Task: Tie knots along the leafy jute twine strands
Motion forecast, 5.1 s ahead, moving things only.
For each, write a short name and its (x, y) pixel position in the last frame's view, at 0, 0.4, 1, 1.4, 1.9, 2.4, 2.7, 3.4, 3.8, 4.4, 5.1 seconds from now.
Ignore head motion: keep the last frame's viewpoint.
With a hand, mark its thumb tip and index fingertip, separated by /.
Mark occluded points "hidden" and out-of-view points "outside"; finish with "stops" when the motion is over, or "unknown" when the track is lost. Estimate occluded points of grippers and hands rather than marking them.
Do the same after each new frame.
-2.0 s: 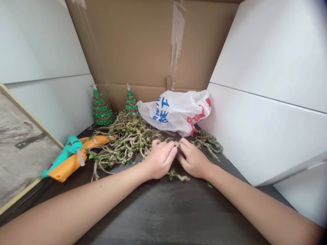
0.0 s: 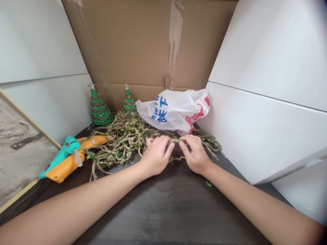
left hand: (173, 144)/(172, 146) (177, 150)/(176, 157) (174, 147)/(172, 155) (173, 147)/(169, 153) (171, 147)/(168, 152) (168, 143)/(172, 141) (170, 144)/(174, 142) (176, 148)/(176, 153) (172, 145)/(177, 142) (176, 150)/(180, 149) (173, 146)/(176, 147)
right hand: (180, 143)/(178, 144) (182, 141)/(179, 136) (176, 149)/(177, 153) (177, 146)/(178, 153) (180, 143)/(183, 150) (181, 140)/(182, 144) (175, 147)/(174, 146) (176, 146)/(175, 152) (179, 144)/(175, 139) (173, 149)/(172, 151) (176, 146)/(174, 151)

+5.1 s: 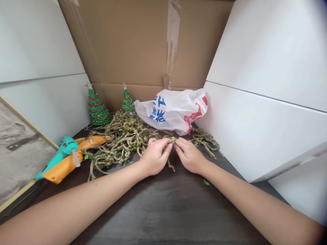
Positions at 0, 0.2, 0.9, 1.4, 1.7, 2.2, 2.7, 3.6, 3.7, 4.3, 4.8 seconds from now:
leafy jute twine strand: (173, 140) (174, 141) (173, 140) (174, 141) (174, 141) (174, 140) (176, 140) (177, 144) (176, 144) (174, 144) (177, 146)
left hand: (172, 146)/(174, 146) (173, 146)/(174, 150) (172, 146)/(173, 146) (171, 145)/(171, 143) (169, 144)/(170, 143) (168, 143)/(171, 142) (171, 143)/(172, 143) (176, 150)/(172, 157) (177, 151)/(174, 158) (172, 145)/(169, 151) (171, 146)/(174, 143)
right hand: (174, 146)/(172, 150) (174, 146)/(175, 153) (177, 144)/(173, 144) (177, 147)/(176, 153) (178, 145)/(185, 153) (181, 143)/(175, 137) (184, 140)/(180, 143) (180, 143)/(175, 141) (178, 144)/(173, 144) (175, 148)/(178, 155) (179, 149)/(191, 159)

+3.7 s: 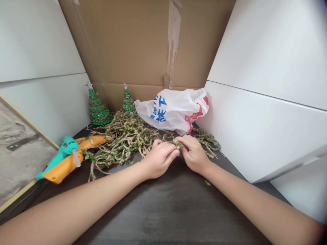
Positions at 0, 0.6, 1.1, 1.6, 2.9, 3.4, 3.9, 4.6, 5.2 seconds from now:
leafy jute twine strand: (177, 144) (175, 144) (178, 146) (175, 144) (168, 137) (169, 135) (167, 133) (168, 135) (167, 137)
left hand: (178, 151)/(175, 158) (173, 145)/(170, 151) (172, 146)/(175, 143) (167, 145)/(173, 142) (166, 140)/(166, 134) (166, 137)/(166, 134) (164, 136)/(166, 134) (163, 136)/(165, 134) (164, 134)/(168, 132)
right hand: (179, 144)/(174, 144) (176, 148)/(179, 155) (180, 149)/(193, 159) (181, 147)/(184, 154) (173, 136)/(174, 140) (174, 135)/(174, 139) (171, 134)/(167, 135) (173, 134)/(170, 136) (166, 138)/(163, 138)

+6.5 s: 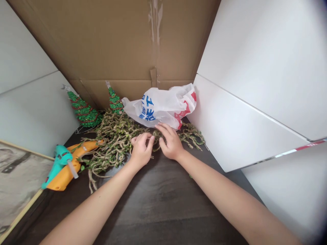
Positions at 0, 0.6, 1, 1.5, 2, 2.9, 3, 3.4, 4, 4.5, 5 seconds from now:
left hand: (153, 137)/(153, 139) (152, 137)/(154, 142) (158, 144)/(159, 147) (155, 141)/(156, 139) (150, 137)/(151, 136) (153, 139)/(154, 139) (155, 140)/(155, 144) (157, 144)/(159, 148) (153, 141)/(156, 145) (155, 141)/(154, 147) (154, 140)/(152, 147)
right hand: (161, 138)/(155, 130) (159, 137)/(160, 141) (159, 136)/(159, 140) (157, 138)/(157, 143) (156, 138)/(155, 138) (158, 138)/(156, 139) (158, 138)/(156, 139) (158, 136)/(156, 140) (158, 137)/(156, 141) (158, 140)/(158, 144) (158, 140)/(154, 142)

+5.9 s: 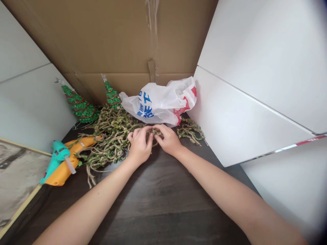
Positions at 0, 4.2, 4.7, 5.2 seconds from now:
leafy jute twine strand: (155, 133) (162, 139) (160, 137) (152, 135)
left hand: (152, 134)/(153, 129) (152, 134)/(153, 137) stops
right hand: (156, 135)/(151, 129) (128, 207)/(140, 210) (134, 170)/(139, 174) (151, 130)/(162, 139)

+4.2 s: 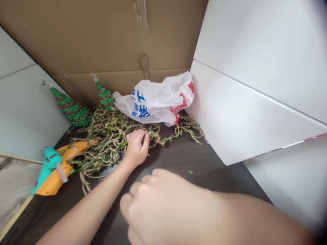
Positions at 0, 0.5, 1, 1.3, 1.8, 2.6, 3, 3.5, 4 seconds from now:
leafy jute twine strand: (159, 140) (157, 138) (148, 136) (151, 136) (152, 135) stops
left hand: (148, 135)/(149, 138) (146, 134)/(148, 138) (145, 136)/(148, 138) (148, 137)/(150, 138) (148, 137)/(150, 136) (153, 140)/(154, 141) (150, 139)/(153, 140) (150, 138)/(149, 137) (150, 141)/(153, 129)
right hand: (121, 221)/(135, 221) (129, 176)/(136, 180) (145, 131)/(158, 141) (153, 139)/(149, 135) (155, 137)/(151, 133) (157, 133)/(156, 129) (154, 137)/(151, 132) (155, 137)/(152, 138) (153, 137)/(151, 137)

